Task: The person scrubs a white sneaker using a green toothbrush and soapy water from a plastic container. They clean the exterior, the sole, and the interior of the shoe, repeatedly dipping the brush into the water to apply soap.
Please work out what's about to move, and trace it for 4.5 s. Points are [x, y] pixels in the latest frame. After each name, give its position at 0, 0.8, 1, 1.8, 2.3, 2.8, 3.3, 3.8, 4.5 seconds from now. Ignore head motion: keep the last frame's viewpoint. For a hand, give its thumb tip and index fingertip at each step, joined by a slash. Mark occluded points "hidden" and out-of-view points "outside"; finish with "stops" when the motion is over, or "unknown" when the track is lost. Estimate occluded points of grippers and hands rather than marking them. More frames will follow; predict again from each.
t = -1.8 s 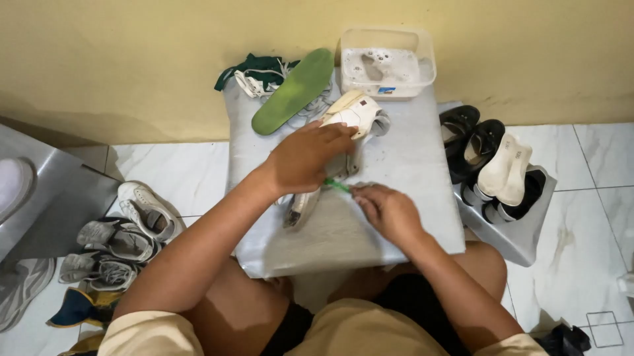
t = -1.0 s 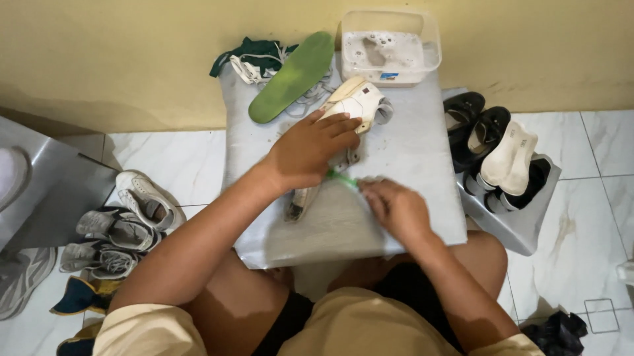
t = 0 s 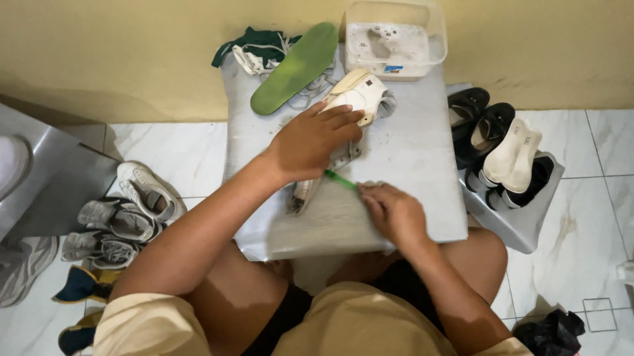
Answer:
green toothbrush: [351, 185] [371, 170] [356, 178] [369, 171] [365, 177] [410, 33] [380, 45] [390, 41] [394, 34]
left hand: [321, 147]/[356, 138] [323, 152]/[355, 135] [323, 155]/[353, 139] [319, 147]/[353, 134] [317, 146]/[351, 134] [318, 154]/[350, 135] [309, 151]/[348, 131] [305, 152]/[341, 135] [312, 146]/[343, 133]
right hand: [361, 196]/[358, 194] [378, 177]/[376, 173] [365, 188]/[362, 186] [375, 182]/[374, 178] [381, 186]/[374, 183] [426, 46]/[417, 30] [394, 49]/[386, 53] [405, 42]/[396, 47] [409, 38]/[403, 39]

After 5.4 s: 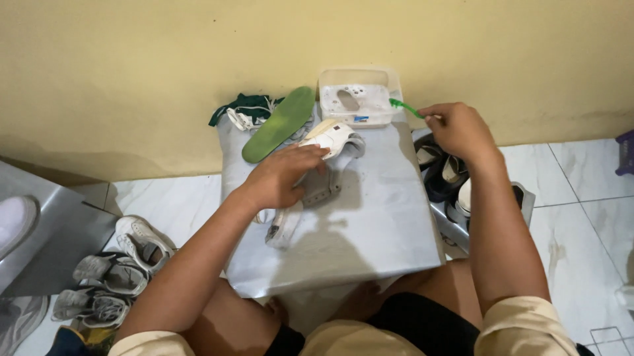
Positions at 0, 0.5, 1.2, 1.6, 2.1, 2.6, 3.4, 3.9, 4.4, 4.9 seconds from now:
green toothbrush: [412, 110] [397, 150] [331, 199] [338, 199] [349, 195] [343, 199] [354, 171] [347, 178] [330, 196] [335, 189]
left hand: [302, 189]/[319, 171] [294, 187]/[321, 169] [302, 188]/[328, 177] [303, 189]/[329, 181] [305, 188]/[333, 179] [304, 188]/[332, 180] [302, 190]/[329, 176] [300, 191]/[328, 177] [299, 188]/[324, 169] [295, 187]/[318, 169]
right hand: [429, 119]/[421, 114] [422, 161]/[408, 153] [350, 206]/[338, 204] [361, 207]/[347, 203] [369, 211]/[360, 206] [363, 207]/[352, 203] [369, 183]/[361, 179] [359, 194]/[354, 190] [343, 207]/[337, 207] [353, 200]/[351, 198]

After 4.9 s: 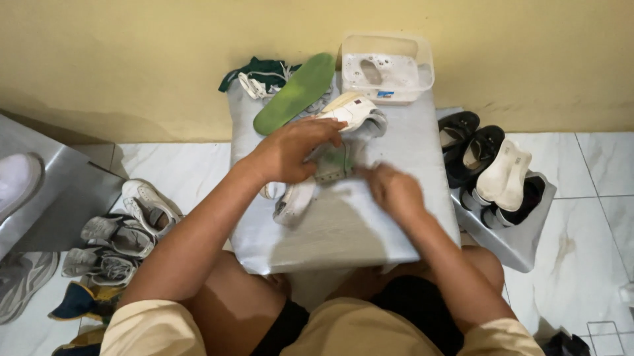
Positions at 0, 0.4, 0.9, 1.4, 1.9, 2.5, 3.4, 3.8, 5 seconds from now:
white sneaker: [323, 155] [325, 155] [322, 155] [317, 153] [313, 166] [318, 167] [313, 169] [315, 169] [313, 142]
green toothbrush: [352, 168] [365, 159] [383, 141] [379, 161] [397, 65] [383, 69] [410, 71] [426, 102] [406, 130]
left hand: [311, 164]/[338, 146] [314, 167]/[345, 153] [314, 167]/[341, 147] [307, 159]/[335, 143] [301, 172]/[328, 153] [303, 173]/[336, 164] [303, 171]/[333, 161] [306, 173]/[338, 164] [246, 148]/[260, 135]
right hand: [371, 181]/[368, 179] [381, 175]/[373, 168] [399, 159]/[393, 154] [397, 176]/[386, 165] [405, 68]/[407, 66] [394, 71]/[394, 70] [425, 83]/[416, 70] [441, 123]/[431, 107] [379, 152]/[389, 154]

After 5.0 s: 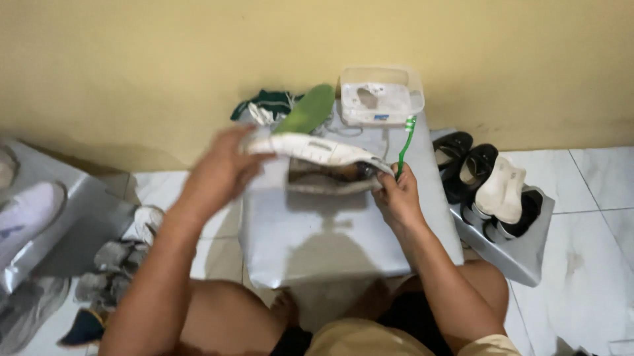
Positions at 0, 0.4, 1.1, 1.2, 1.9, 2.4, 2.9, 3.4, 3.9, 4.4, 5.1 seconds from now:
white sneaker: [319, 162] [299, 141] [341, 139] [345, 141] [333, 141] [345, 141] [342, 144] [336, 146] [329, 148] [327, 144] [326, 143]
green toothbrush: [403, 151] [381, 169] [400, 205] [384, 211] [348, 182] [344, 196] [358, 190] [350, 209] [359, 191] [342, 191] [336, 186]
left hand: [259, 167]/[272, 155] [261, 109]/[259, 75] [342, 116]/[359, 80] [347, 123]/[362, 87] [323, 125]/[334, 99] [343, 141]/[356, 126] [345, 146]/[362, 129] [331, 145]/[327, 128] [328, 147]/[323, 132] [321, 139]/[317, 123] [320, 136]/[310, 120]
right hand: [379, 171]/[388, 173] [359, 186]/[360, 188] [412, 226]/[405, 204] [396, 232]/[387, 211] [380, 211]/[357, 184] [373, 234]/[352, 199] [389, 221]/[369, 194] [382, 239]/[358, 210] [392, 219]/[369, 194] [373, 214]/[348, 191] [374, 215]/[342, 188]

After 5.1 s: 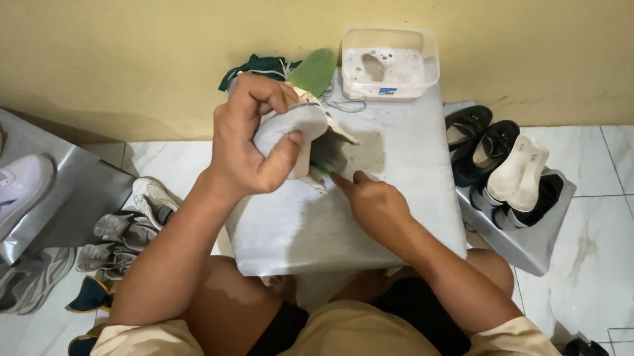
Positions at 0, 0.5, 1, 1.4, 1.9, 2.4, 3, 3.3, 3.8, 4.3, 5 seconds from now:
white sneaker: [300, 138] [303, 136] [300, 133] [298, 138] [294, 138] [296, 132] [286, 116] [282, 104] [279, 99] [274, 94] [268, 89]
green toothbrush: [328, 171] [342, 159] [341, 161] [342, 162] [353, 173] [350, 180] [351, 184] [366, 166] [355, 174] [358, 174] [367, 162]
left hand: [292, 130]/[280, 109] [295, 132]/[282, 114] [296, 131]/[283, 110] [295, 132]/[281, 119] [286, 130]/[273, 116] [289, 124]/[274, 107] [270, 91]/[254, 62] [264, 75]/[247, 48] [259, 67]/[246, 42] [255, 63]/[242, 35] [245, 56]/[230, 33]
right hand: [369, 202]/[335, 173] [368, 177]/[340, 155] [369, 187]/[345, 158] [368, 186]/[345, 169] [380, 199]/[361, 181] [382, 204]/[361, 187] [383, 202]/[361, 187] [394, 189]/[376, 174] [381, 194]/[367, 180] [385, 194]/[368, 179] [391, 188]/[377, 168]

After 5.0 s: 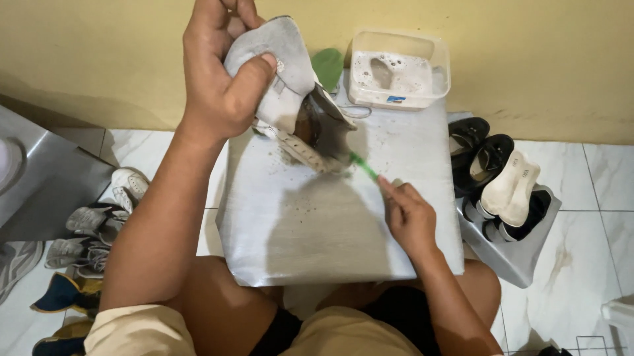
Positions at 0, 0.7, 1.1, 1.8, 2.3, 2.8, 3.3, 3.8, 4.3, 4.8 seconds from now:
white sneaker: [287, 98] [291, 104] [294, 103] [297, 105] [292, 105] [298, 102] [293, 100] [294, 103] [298, 115] [281, 120]
green toothbrush: [371, 172] [370, 176] [359, 184] [358, 179] [370, 176] [358, 182] [375, 171] [376, 167] [398, 69] [388, 74]
left hand: [264, 59]/[250, 32] [270, 67]/[258, 36] [274, 65]/[263, 36] [277, 69]/[267, 38] [272, 68]/[258, 39] [275, 67]/[264, 41] [270, 62]/[257, 37] [271, 61]/[256, 35] [287, 71]/[278, 47] [285, 78]/[273, 54]
right hand: [394, 200]/[382, 179] [398, 206]/[380, 186] [384, 205]/[371, 193] [384, 203]/[369, 187] [392, 200]/[379, 185] [381, 204]/[366, 186] [399, 203]/[384, 176] [396, 200]/[385, 176] [419, 78]/[403, 71] [404, 76]/[393, 75]

